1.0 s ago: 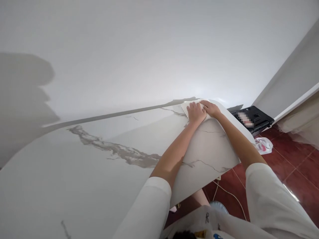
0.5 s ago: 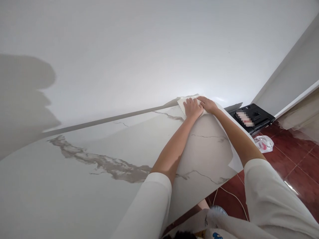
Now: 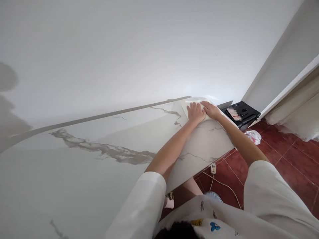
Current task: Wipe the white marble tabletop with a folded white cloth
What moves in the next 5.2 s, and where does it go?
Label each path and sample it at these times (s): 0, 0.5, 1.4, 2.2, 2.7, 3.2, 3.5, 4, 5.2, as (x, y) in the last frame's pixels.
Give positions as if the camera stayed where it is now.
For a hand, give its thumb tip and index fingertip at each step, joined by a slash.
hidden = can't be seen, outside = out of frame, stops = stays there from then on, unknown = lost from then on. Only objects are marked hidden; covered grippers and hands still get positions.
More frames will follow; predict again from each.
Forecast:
folded white cloth: (195, 110) (200, 126) (218, 130) (210, 111) (193, 103) (161, 108) (150, 113) (120, 123) (132, 184)
left hand: (202, 109)/(199, 106) (208, 127)/(203, 120) (228, 130)/(222, 121) (216, 109)/(213, 105) (199, 102)/(197, 99) (165, 107)/(164, 104) (151, 112)/(150, 109) (121, 124)/(120, 119) (136, 189)/(128, 172)
right hand: (205, 107)/(200, 103) (209, 123)/(203, 117) (228, 126)/(222, 120) (217, 108)/(212, 104) (202, 101)/(198, 97) (169, 104)/(166, 100) (155, 108)/(151, 104) (125, 118)/(120, 116) (142, 178)/(132, 165)

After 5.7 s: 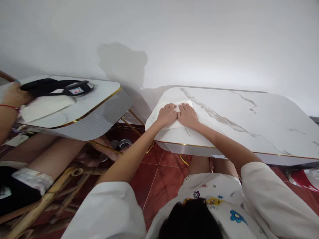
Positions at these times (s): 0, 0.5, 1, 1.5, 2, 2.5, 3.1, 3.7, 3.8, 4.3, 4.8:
folded white cloth: (177, 113) (175, 100) (181, 93) (187, 94) (181, 107) (171, 120) (187, 123) (189, 105) (189, 104) (189, 96) (198, 92)
left hand: (174, 112)/(176, 109) (174, 98)/(176, 96) (179, 91)/(181, 89) (185, 94)/(188, 91) (178, 106)/(181, 102) (171, 121)/(172, 114) (186, 124)/(186, 116) (189, 107)/(190, 102) (188, 105)/(189, 100) (187, 96)/(189, 93) (197, 92)/(198, 90)
right hand: (179, 112)/(178, 108) (178, 98)/(177, 96) (183, 91)/(183, 88) (190, 94)/(190, 91) (182, 106)/(183, 101) (174, 120)/(176, 111) (191, 123)/(190, 114) (193, 106)/(192, 100) (192, 104)/(191, 99) (192, 95)/(191, 91) (202, 91)/(201, 88)

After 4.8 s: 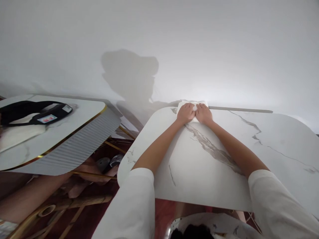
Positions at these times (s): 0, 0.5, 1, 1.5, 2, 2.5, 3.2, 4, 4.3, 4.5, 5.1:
folded white cloth: (193, 110) (197, 116) (188, 130) (174, 151) (179, 159) (188, 128) (191, 111) (199, 115) (196, 119) (192, 123) (175, 151)
left hand: (192, 111)/(194, 107) (195, 117)/(198, 112) (186, 131)/(189, 124) (172, 154)/(174, 141) (179, 162)/(181, 148) (187, 129)/(190, 123) (191, 111)/(192, 108) (198, 116)/(201, 111) (194, 120)/(198, 115) (189, 124)/(194, 118) (173, 154)/(176, 141)
right hand: (197, 110)/(196, 105) (201, 116)/(201, 110) (191, 131)/(192, 123) (177, 154)/(178, 140) (184, 162)/(184, 147) (193, 127)/(191, 121) (196, 110)/(193, 106) (203, 116)/(204, 110) (199, 121)/(201, 115) (194, 124)/(196, 118) (178, 153)/(180, 140)

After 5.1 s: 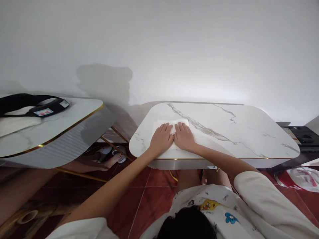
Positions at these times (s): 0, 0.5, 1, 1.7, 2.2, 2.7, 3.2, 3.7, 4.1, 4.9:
folded white cloth: (172, 132) (180, 140) (185, 119) (190, 106) (195, 108) (193, 116) (184, 125) (174, 139) (186, 139) (186, 109)
left hand: (171, 134)/(172, 126) (180, 141)/(178, 132) (186, 119)/(187, 115) (190, 105)/(191, 102) (194, 108)/(197, 104) (192, 115)/(195, 110) (182, 126)/(184, 119) (173, 142)/(174, 132) (186, 141)/(185, 131) (186, 109)/(188, 106)
right hand: (175, 133)/(176, 124) (183, 140)/(181, 130) (189, 118)/(187, 113) (193, 105)/(192, 102) (197, 108)/(198, 104) (196, 115)/(196, 110) (186, 126)/(188, 119) (177, 141)/(177, 131) (191, 140)/(189, 131) (190, 108)/(189, 106)

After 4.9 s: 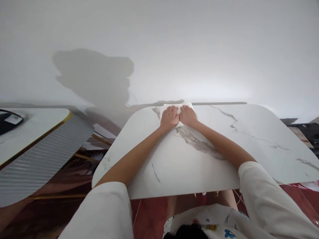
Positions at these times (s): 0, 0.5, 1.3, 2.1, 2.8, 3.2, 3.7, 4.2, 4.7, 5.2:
folded white cloth: (177, 114) (189, 109) (185, 128) (180, 165) (189, 129) (183, 115) (186, 108) (189, 107) (190, 117) (184, 138)
left hand: (177, 114)/(179, 110) (188, 109)/(189, 104) (184, 131)/(186, 121) (181, 170)/(180, 154) (189, 131)/(189, 123) (183, 117)/(185, 112) (186, 108)/(188, 104) (188, 108)/(191, 103) (191, 117)/(193, 110) (184, 141)/(185, 131)
right hand: (181, 112)/(181, 109) (192, 108)/(192, 103) (189, 130)/(190, 121) (187, 170)/(185, 152) (194, 129)/(191, 121) (188, 115)/(185, 110) (190, 107)/(188, 103) (193, 107)/(192, 104) (195, 115)/(194, 110) (189, 139)/(187, 129)

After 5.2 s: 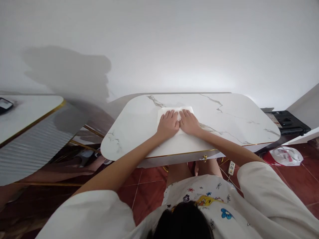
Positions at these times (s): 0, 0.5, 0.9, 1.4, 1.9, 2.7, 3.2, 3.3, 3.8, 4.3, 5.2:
folded white cloth: (177, 119) (189, 134) (190, 118) (183, 103) (186, 96) (191, 100) (189, 114) (188, 117) (198, 133) (202, 119) (188, 98)
left hand: (177, 121)/(178, 114) (190, 137)/(189, 127) (191, 120)/(191, 113) (184, 103)/(184, 99) (187, 96)/(188, 94) (191, 100)/(192, 96) (190, 114)/(191, 109) (189, 119)/(190, 112) (199, 135)/(198, 125) (203, 120)/(204, 113) (191, 98)/(190, 95)
right hand: (181, 119)/(180, 113) (194, 135)/(191, 125) (195, 118)/(192, 111) (187, 102)/(185, 97) (190, 95)/(188, 93) (195, 99)/(193, 95) (194, 113)/(192, 107) (193, 117)/(191, 110) (203, 134)/(200, 124) (206, 119)/(203, 112) (194, 97)/(190, 93)

